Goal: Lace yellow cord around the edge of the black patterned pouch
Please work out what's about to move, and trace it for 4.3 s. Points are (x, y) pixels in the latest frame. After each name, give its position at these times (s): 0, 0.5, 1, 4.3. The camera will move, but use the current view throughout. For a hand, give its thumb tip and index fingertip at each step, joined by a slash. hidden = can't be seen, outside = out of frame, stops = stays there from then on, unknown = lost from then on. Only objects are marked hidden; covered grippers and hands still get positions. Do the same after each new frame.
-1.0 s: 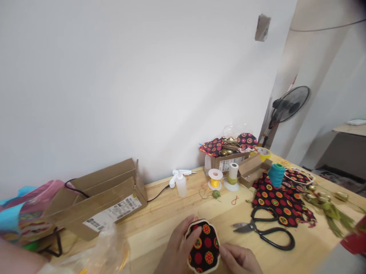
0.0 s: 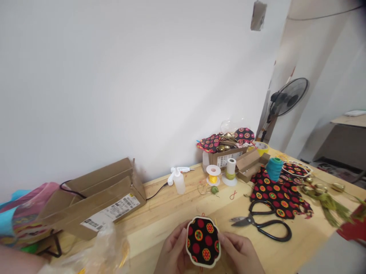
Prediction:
black patterned pouch with wooden frame: (203, 242) (198, 240) (164, 244) (191, 240)
length of yellow cord: (217, 228) (219, 227) hidden (203, 248)
left hand: (189, 228)/(193, 219) (186, 230)/(189, 220) (178, 235)/(183, 230) (197, 256)/(200, 236)

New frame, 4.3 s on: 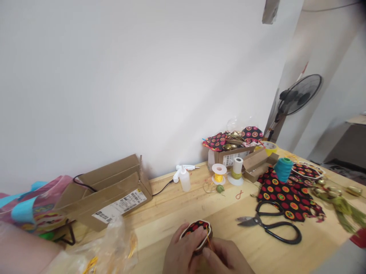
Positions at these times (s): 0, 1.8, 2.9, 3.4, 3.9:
black patterned pouch with wooden frame: (197, 235) (193, 240) (199, 240) (186, 239) (174, 238)
length of yellow cord: (209, 244) (202, 237) (206, 233) (189, 221) hidden
left hand: (203, 252)/(206, 232) (195, 240)/(191, 218) (199, 242)/(206, 224) (175, 220)/(181, 206) (167, 207)/(166, 188)
right hand: (202, 247)/(200, 260) (206, 242)/(201, 235) (205, 234)/(198, 234) (198, 226)/(195, 214) (228, 255)/(219, 244)

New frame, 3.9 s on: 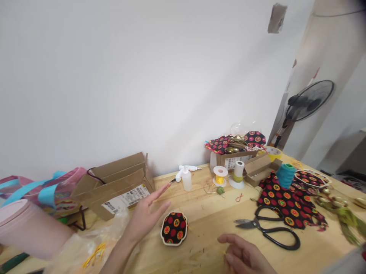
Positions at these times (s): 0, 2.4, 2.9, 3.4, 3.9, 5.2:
length of yellow cord: hidden (184, 204) (186, 197) (199, 195) (190, 194) (187, 204)
right hand: (224, 251)/(216, 242) (204, 214)/(207, 218) (191, 205)/(189, 213) (194, 198)/(185, 189) (192, 199)/(196, 210) (188, 204)/(183, 201)

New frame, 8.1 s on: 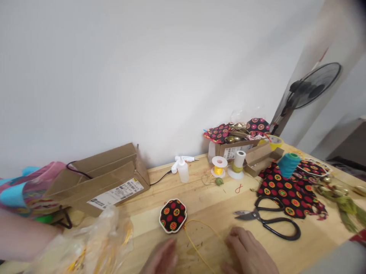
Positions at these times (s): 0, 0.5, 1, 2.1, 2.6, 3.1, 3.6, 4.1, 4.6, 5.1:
length of yellow cord: (200, 242) (200, 242) (198, 254) (209, 258) (198, 224) (184, 231) (183, 230) (184, 222) (172, 232) (174, 224)

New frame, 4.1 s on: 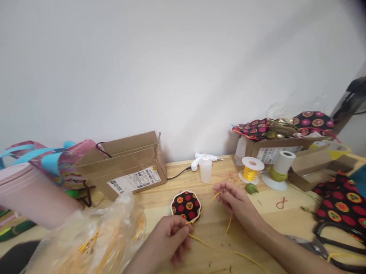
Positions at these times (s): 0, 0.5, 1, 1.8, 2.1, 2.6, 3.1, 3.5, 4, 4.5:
length of yellow cord: (203, 228) (189, 232) (190, 223) (192, 217) (191, 222) (189, 225) (190, 231) (190, 226) (187, 216) (191, 216)
left hand: (196, 226)/(192, 234) (191, 216)/(189, 244) (193, 228)/(187, 241) (190, 221)/(190, 231) (190, 219)/(190, 229) (191, 218)/(190, 228) (195, 251)/outside (193, 232)/(187, 249) (193, 236)/(194, 230) (190, 218)/(193, 223)
right hand: (220, 195)/(215, 190) outside (198, 248)/(201, 241) (214, 222)/(203, 226) (208, 234)/(206, 247) (202, 244)/(203, 254) (205, 242)/(201, 245) (205, 242)/(201, 247) (204, 226)/(201, 233) (210, 236)/(207, 244)

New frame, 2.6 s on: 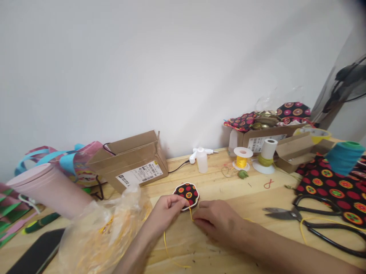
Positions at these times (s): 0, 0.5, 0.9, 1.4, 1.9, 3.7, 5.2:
length of yellow cord: (191, 213) (193, 217) (192, 214) (188, 206) (192, 207) (216, 249) (221, 203)
left hand: (189, 200)/(190, 208) (194, 223)/(184, 240) (191, 209)/(188, 224) (192, 214)/(193, 211) (189, 200)/(192, 205) (190, 253)/(196, 266) (179, 188)/(181, 184)
right hand: (200, 219)/(201, 227) (202, 218)/(199, 221) (202, 218)/(199, 222) (201, 205)/(199, 211) (207, 213)/(204, 219) (204, 227)/(210, 238) (330, 201)/(343, 226)

